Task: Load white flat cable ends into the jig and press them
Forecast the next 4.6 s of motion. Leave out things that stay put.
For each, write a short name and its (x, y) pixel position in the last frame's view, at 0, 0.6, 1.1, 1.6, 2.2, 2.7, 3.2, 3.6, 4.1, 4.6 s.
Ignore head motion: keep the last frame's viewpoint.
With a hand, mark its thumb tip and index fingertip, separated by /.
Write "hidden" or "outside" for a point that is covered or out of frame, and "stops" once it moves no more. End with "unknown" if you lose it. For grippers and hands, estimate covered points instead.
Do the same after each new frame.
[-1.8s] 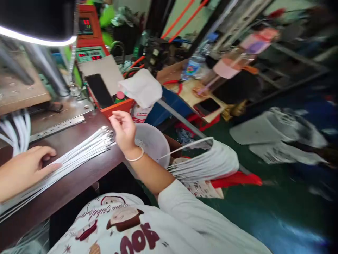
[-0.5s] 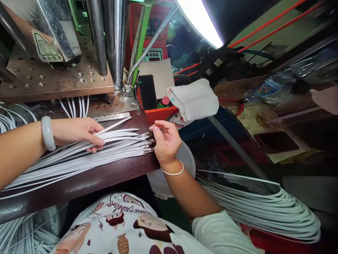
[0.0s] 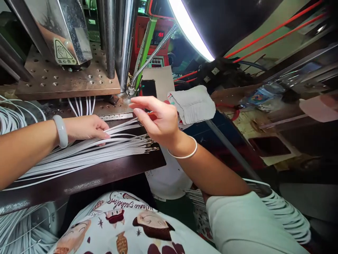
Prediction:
slotted metal jig bar: (115, 116) (108, 117) (99, 129) (100, 146) hidden hidden (115, 140) (106, 143) (109, 141) (111, 140)
bunch of white flat cables: (108, 132) (82, 130) (65, 113) (77, 124) (103, 165) (105, 168) (106, 166) (98, 171) (101, 171) (102, 172)
left hand: (114, 141)/(103, 143) (97, 123)/(104, 121) (92, 100)/(93, 101) (101, 116)/(103, 115) (98, 138)/(107, 141) (100, 141)/(107, 143) (102, 145)/(108, 144) (88, 136)/(97, 138) (93, 138)/(100, 140) (90, 143)/(95, 142)
right hand: (135, 109)/(127, 103) (121, 122)/(112, 119) (112, 129)/(108, 127) (106, 125)/(106, 129) (113, 139)/(108, 143) (113, 141)/(110, 145) (121, 133)/(115, 134) (120, 138)/(115, 143) (124, 138)/(117, 140) (132, 134)/(132, 137)

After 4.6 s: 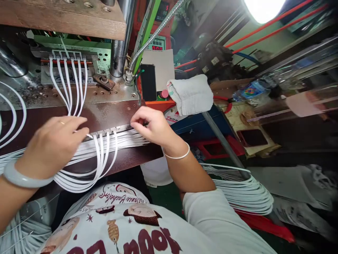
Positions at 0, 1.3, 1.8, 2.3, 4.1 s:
slotted metal jig bar: (108, 131) (106, 133) (97, 134) stops
slotted metal jig bar: (68, 59) (68, 59) (68, 59) (68, 59) (85, 89)
bunch of white flat cables: (72, 90) (72, 90) (72, 90) (72, 90) (79, 114)
right hand: (131, 125)/(131, 128) (122, 125)/(121, 129) (118, 115)/(114, 114) unknown

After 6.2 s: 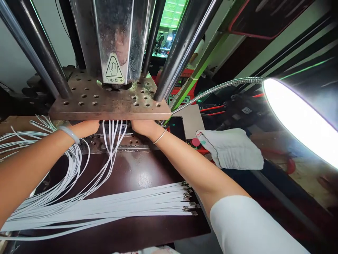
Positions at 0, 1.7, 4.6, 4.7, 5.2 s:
slotted metal jig bar: (123, 135) (123, 135) (124, 163) (121, 174) (124, 173)
bunch of white flat cables: hidden hidden (109, 167) (112, 166) (131, 180)
right hand: (129, 117)/(121, 114) (172, 225)/(159, 212) (140, 169)/(136, 166) (139, 180)/(136, 174) (137, 180)/(139, 188)

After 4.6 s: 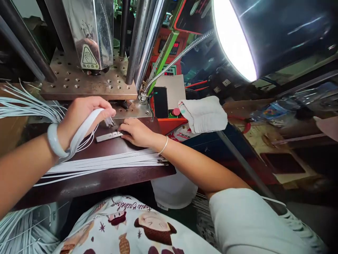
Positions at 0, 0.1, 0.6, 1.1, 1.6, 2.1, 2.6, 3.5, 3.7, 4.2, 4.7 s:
slotted metal jig bar: (110, 135) (108, 145) (111, 144) (114, 143) (118, 142) (125, 147) (128, 146) (125, 146) (125, 146) (128, 145) (128, 144)
bunch of white flat cables: (87, 126) (92, 127) (109, 142) (117, 158) (115, 154) (118, 164) (122, 170) (120, 168) (120, 168) (123, 168) (116, 169)
left hand: (113, 111)/(111, 113) (116, 118)/(113, 122) (115, 134)/(121, 133) (112, 140)/(118, 141) (117, 137)/(119, 138) (121, 141)/(124, 144) (115, 145)/(119, 146) (112, 140)/(117, 143) (112, 143)/(118, 144) (113, 149)/(120, 148) unknown
right hand: (122, 135)/(119, 133) (121, 143)/(118, 139) (117, 140)/(120, 147) (123, 145)/(121, 148) (125, 138)/(124, 141) (130, 144)/(128, 147) (138, 147)/(136, 147) (139, 143)/(134, 148) (139, 144)/(134, 148) (148, 140)/(144, 141) (157, 149)/(156, 150)

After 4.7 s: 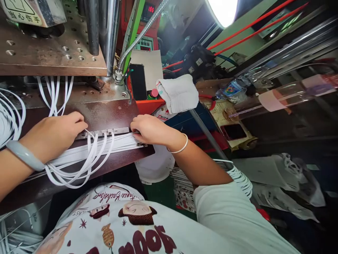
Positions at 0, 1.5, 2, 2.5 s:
slotted metal jig bar: hidden (45, 55) (46, 67) (47, 75)
slotted metal jig bar: (106, 133) (104, 135) (100, 137) (100, 137)
bunch of white flat cables: (55, 95) (55, 95) (62, 105) (68, 113)
right hand: (135, 134)/(134, 135) (88, 84)/(86, 83) (62, 67)/(60, 74) (161, 126)/(160, 124)

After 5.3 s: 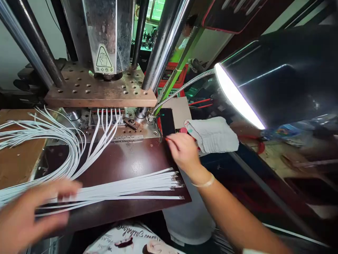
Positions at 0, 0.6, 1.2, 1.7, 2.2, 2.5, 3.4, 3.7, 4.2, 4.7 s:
slotted metal jig bar: (126, 138) (126, 138) (126, 138) (125, 139) (133, 141) (133, 141) (123, 150) (120, 153) (123, 170) (133, 167)
bunch of white flat cables: hidden hidden hidden hidden (135, 168) (140, 166) (122, 177) (102, 155) (107, 152) (129, 187)
right hand: (165, 143)/(163, 144) (164, 200)/(157, 195) (150, 238)/(149, 239) (143, 139)/(140, 136) (184, 158)/(182, 151) (184, 161)/(182, 156) unknown

